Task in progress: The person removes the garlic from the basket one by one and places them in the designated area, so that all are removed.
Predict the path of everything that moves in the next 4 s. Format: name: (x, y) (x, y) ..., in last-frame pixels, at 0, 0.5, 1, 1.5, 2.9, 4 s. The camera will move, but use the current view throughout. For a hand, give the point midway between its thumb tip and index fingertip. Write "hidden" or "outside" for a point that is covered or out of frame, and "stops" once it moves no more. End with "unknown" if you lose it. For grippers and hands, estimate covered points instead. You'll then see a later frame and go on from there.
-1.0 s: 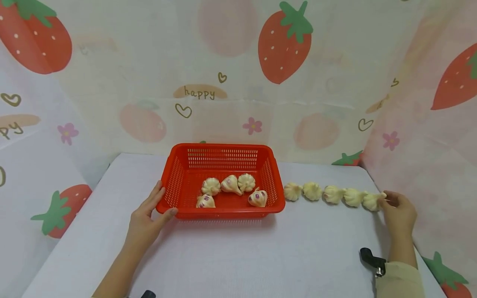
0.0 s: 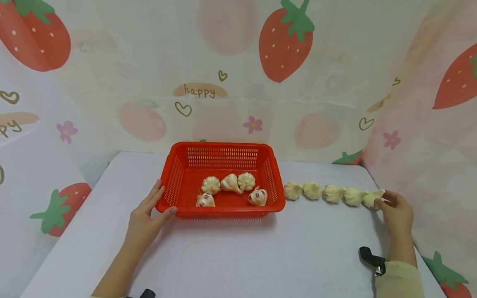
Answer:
right hand: (367, 191) (376, 180) (378, 167) (354, 163) (222, 177) (207, 189)

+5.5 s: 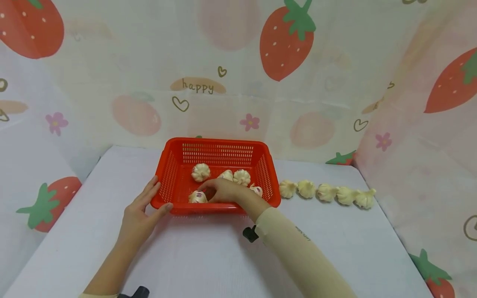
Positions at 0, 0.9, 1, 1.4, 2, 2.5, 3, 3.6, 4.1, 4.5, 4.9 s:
white garlic bulb with purple spots: (198, 198) (186, 197) (185, 197) (179, 197) (178, 196) (188, 183) (215, 180) (260, 180) (287, 190) (296, 196) (293, 201)
right hand: (201, 195) (193, 194) (191, 194) (181, 193) (184, 191) (194, 174) (221, 168) (266, 173) (292, 184) (299, 191) (295, 195)

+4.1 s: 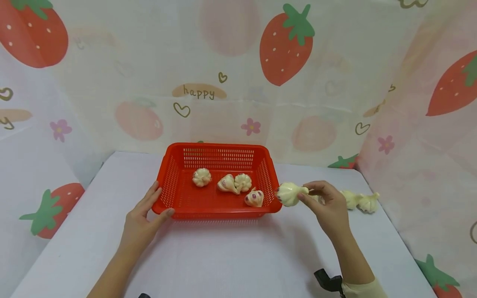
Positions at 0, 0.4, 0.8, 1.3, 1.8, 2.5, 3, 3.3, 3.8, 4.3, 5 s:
white garlic bulb with purple spots: (288, 195) (298, 200) (295, 204) (292, 210) (290, 213) stops
right hand: (293, 188) (301, 195) (297, 199) (294, 203) (291, 205) (290, 207) (288, 208) (288, 209) (286, 209) (285, 198) (255, 180)

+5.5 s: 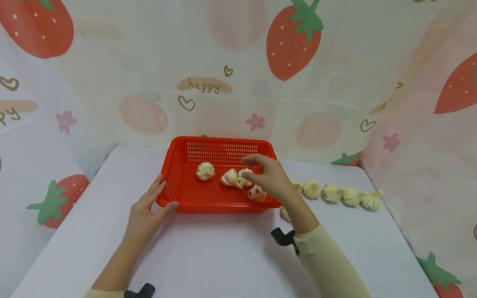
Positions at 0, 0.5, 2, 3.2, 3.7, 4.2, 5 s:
white garlic bulb with pointed stem: (230, 178) (230, 178) (229, 178) (224, 184) (222, 185) (220, 188) (216, 187)
right hand: (239, 167) (230, 162) (228, 171) (223, 181) (221, 182) (220, 186) (221, 182)

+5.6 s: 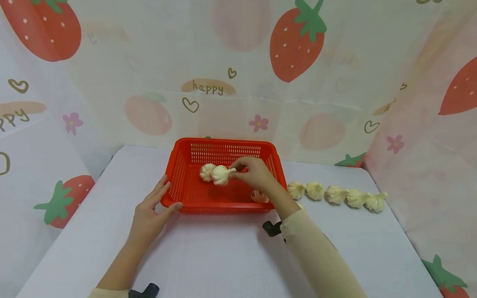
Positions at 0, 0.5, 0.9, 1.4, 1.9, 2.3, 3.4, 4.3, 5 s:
white garlic bulb with pointed stem: (221, 175) (233, 176) (250, 175) (270, 179) (292, 186) (308, 191) (322, 203) (323, 213) (323, 213)
right hand: (227, 172) (239, 172) (256, 170) (274, 174) (296, 182) (310, 189) (321, 196) (320, 203) (319, 201)

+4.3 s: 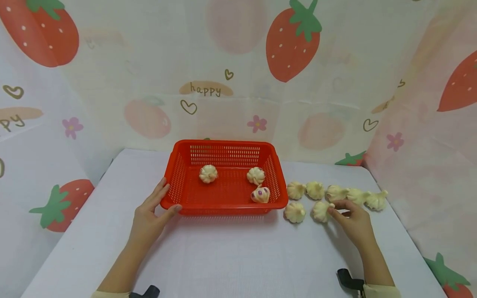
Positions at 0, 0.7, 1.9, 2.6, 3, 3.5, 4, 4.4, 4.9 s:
right hand: (320, 202) (320, 201) (319, 188) (286, 179) (269, 177) (254, 186) (251, 193) (249, 193) (247, 192)

